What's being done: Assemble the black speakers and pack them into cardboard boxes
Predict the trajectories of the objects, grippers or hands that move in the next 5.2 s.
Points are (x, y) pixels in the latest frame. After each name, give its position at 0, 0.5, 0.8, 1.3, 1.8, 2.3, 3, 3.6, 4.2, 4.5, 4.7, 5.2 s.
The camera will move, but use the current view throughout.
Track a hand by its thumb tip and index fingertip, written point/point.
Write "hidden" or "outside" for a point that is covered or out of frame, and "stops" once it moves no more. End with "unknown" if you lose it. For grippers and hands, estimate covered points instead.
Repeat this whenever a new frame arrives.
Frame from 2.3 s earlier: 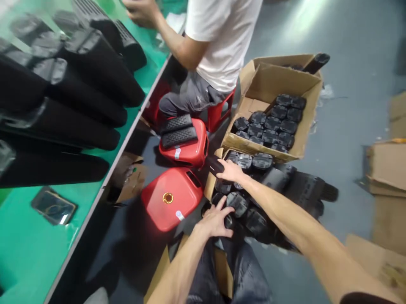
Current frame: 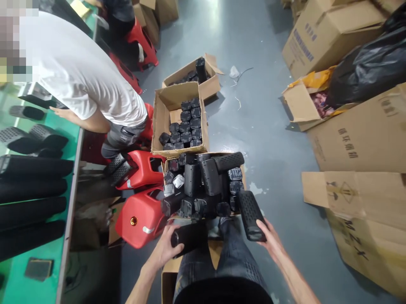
black perforated speaker shell: (190, 237) (194, 251) (204, 289) outside outside (321, 289) (307, 279) (311, 263) (313, 267) (311, 276) (308, 280) (289, 266)
black perforated speaker shell: (251, 215) (241, 227) (226, 228) (256, 253) (275, 242) (292, 232) (273, 229) (279, 220) (281, 221) (277, 228) (273, 232) (261, 225)
black perforated speaker shell: (230, 160) (230, 160) (230, 160) (230, 160) (230, 160) (230, 160) (230, 160) (231, 165) (253, 197) (252, 209) (252, 211) (248, 213)
black perforated speaker shell: (211, 177) (211, 177) (211, 177) (211, 177) (211, 177) (218, 180) (210, 171) stops
left hand: (180, 246)/(180, 228) (175, 261)/(180, 237) (161, 277)/(186, 241) outside/(253, 279) (278, 244)/(285, 241) (268, 232)/(295, 246) (279, 229)/(258, 214) (296, 227)/(269, 212) (295, 228)/(268, 212) (291, 235)/(265, 218) (288, 238)/(262, 221) (273, 232)/(245, 219)
right hand: (257, 218)/(259, 217) (249, 227)/(251, 222) (243, 238)/(240, 215) (271, 262)/(245, 243) (228, 199)/(233, 199) (214, 184)/(205, 173) (293, 221)/(267, 234) (228, 176)/(216, 167) (260, 200)/(242, 206) (256, 209)/(242, 221) (256, 213)/(243, 224) (250, 202)/(234, 214)

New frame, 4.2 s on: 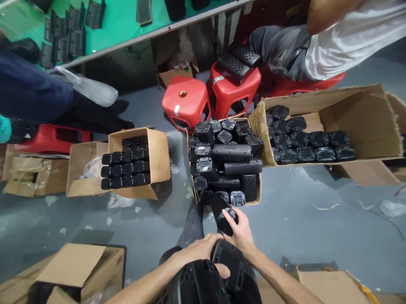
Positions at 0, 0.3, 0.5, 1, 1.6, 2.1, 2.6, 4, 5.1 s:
black perforated speaker shell: (195, 285) (188, 279) (183, 274) (186, 253) (188, 248) (188, 244) stops
black perforated speaker shell: (230, 264) (221, 257) (216, 251) (216, 235) (214, 231) stops
black perforated speaker shell: (224, 215) (211, 211) (209, 210) (209, 208) (209, 202) stops
black speaker shell: (224, 183) (224, 183) (224, 183) (224, 183) (223, 184) (222, 182) (220, 181) (206, 171) (227, 188)
left hand: (228, 281)/(226, 242) (219, 273)/(219, 237) (214, 267)/(216, 233) (212, 248)/(209, 210) (211, 245)/(209, 209) (211, 246)/(209, 210) (212, 244)/(210, 209) (214, 243)/(213, 211) (210, 245)/(214, 213)
right hand: (228, 227)/(223, 210) (216, 219)/(205, 205) (212, 219)/(202, 205) (224, 216)/(210, 197) (230, 179)/(235, 179) (229, 178)/(235, 178) (230, 175)/(234, 177) (218, 186)/(227, 178) (236, 182)/(239, 181)

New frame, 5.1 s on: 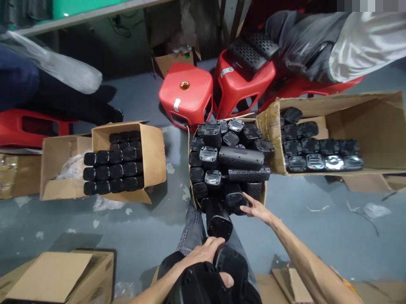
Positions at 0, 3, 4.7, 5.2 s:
black perforated speaker shell: (198, 285) (199, 268) hidden hidden
black perforated speaker shell: (232, 265) (231, 259) hidden outside
black speaker shell: (241, 158) (237, 175) (227, 182) (234, 185)
left hand: (231, 293)/(226, 238) (233, 278)/(226, 241) unknown
right hand: (246, 194)/(248, 192) (243, 195)/(240, 185) (213, 199)/(217, 187) outside/(292, 269)

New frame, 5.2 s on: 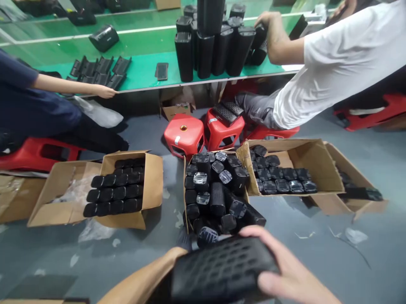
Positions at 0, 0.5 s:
black perforated speaker shell: (223, 270) (252, 206)
right hand: (259, 277)/(241, 232) (261, 200)/(268, 202)

